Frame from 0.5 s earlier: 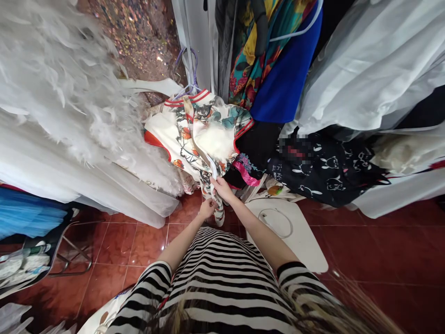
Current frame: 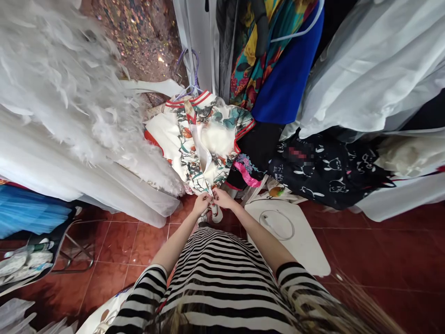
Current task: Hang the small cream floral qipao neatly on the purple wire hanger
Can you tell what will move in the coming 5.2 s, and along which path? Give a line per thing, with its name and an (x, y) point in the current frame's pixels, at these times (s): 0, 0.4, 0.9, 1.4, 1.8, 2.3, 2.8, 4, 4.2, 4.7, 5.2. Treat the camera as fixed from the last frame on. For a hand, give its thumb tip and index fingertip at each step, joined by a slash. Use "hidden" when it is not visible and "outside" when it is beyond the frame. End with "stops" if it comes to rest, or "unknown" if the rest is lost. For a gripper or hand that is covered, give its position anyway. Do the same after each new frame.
left hand: (210, 198)/(211, 202) (212, 198)/(215, 201) (210, 193)/(212, 196) (209, 193)/(210, 197) (201, 183)/(203, 187) (203, 186)/(205, 189) (201, 177)/(202, 179) (195, 166)/(196, 169) (193, 162)/(194, 166) (192, 145)/(192, 150) (187, 131)/(187, 136)
right hand: (212, 201)/(211, 197) (213, 202)/(213, 201) (210, 203)/(211, 199) (208, 197)/(208, 199) (207, 201)/(209, 202) (204, 193)/(204, 195) (205, 195)/(207, 199) (198, 172)/(196, 174) (198, 173)/(197, 176) (197, 165)/(197, 165) (192, 155)/(194, 158)

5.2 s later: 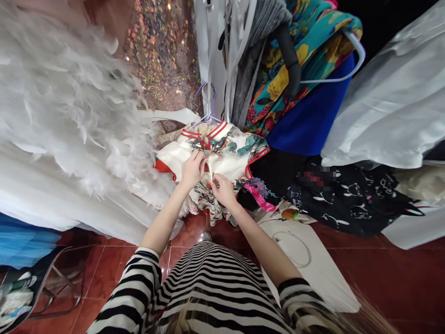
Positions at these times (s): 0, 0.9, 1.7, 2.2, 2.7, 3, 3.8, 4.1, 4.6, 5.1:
cream floral qipao with red trim: (212, 162) (206, 158) (203, 159) (206, 161) (209, 160) (207, 164) (207, 162) (206, 158) (208, 161) (209, 162)
left hand: (205, 158)/(205, 163) (202, 138)/(200, 144) (196, 134)/(196, 137) (177, 140)/(179, 141) (169, 132)/(170, 132) (162, 143)/(165, 147) (178, 135)/(181, 135) (172, 128)/(176, 132) (173, 136)/(174, 139) (172, 142)/(172, 147)
right hand: (209, 181)/(212, 186) (205, 158)/(204, 161) (205, 159)/(205, 161) (247, 134)/(247, 136) (257, 129)/(258, 140) (255, 131)/(254, 142) (239, 135)/(237, 140) (241, 127)/(239, 137) (242, 134)/(243, 143) (243, 135)/(244, 143)

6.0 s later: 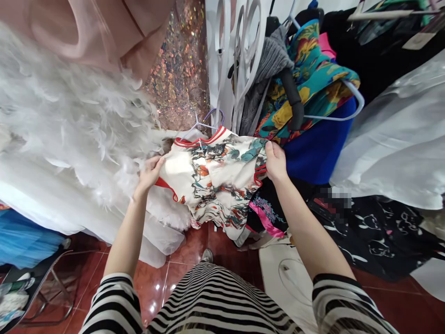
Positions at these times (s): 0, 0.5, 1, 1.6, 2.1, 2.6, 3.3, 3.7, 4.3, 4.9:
cream floral qipao with red trim: (213, 174) (207, 198) (185, 222) (244, 268) (246, 234) (221, 195) (218, 171) (216, 177) (213, 182) (216, 182)
light purple wire hanger: (198, 124) (187, 165) (159, 173) (231, 198) (239, 182) (239, 145) (220, 124) (218, 136) stops
left hand: (166, 158)/(163, 168) (187, 191)/(191, 188) (161, 206)/(167, 193) (243, 248)/(248, 212) (218, 195)/(220, 195) (217, 153)/(224, 152) (202, 126)/(207, 127) (191, 142)/(194, 143) (173, 160)/(175, 160) (172, 162)/(176, 157)
right hand: (267, 140)/(259, 150) (249, 155)/(244, 163) (243, 167)/(237, 161) (223, 244)/(216, 218) (268, 211)/(245, 198) (259, 166)/(259, 177) (253, 143)/(258, 154) (250, 149)/(253, 157) (251, 155)/(251, 162) (257, 159)/(253, 162)

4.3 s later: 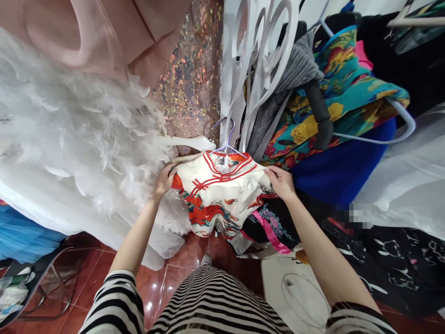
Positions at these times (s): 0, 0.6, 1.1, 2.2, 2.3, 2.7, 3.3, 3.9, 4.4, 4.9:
left hand: (177, 167)/(180, 167) (177, 169)/(181, 164) (189, 162)/(191, 164) stops
right hand: (261, 168)/(261, 174) (268, 172)/(263, 174) (271, 178)/(265, 175) (267, 176)/(265, 173) unknown

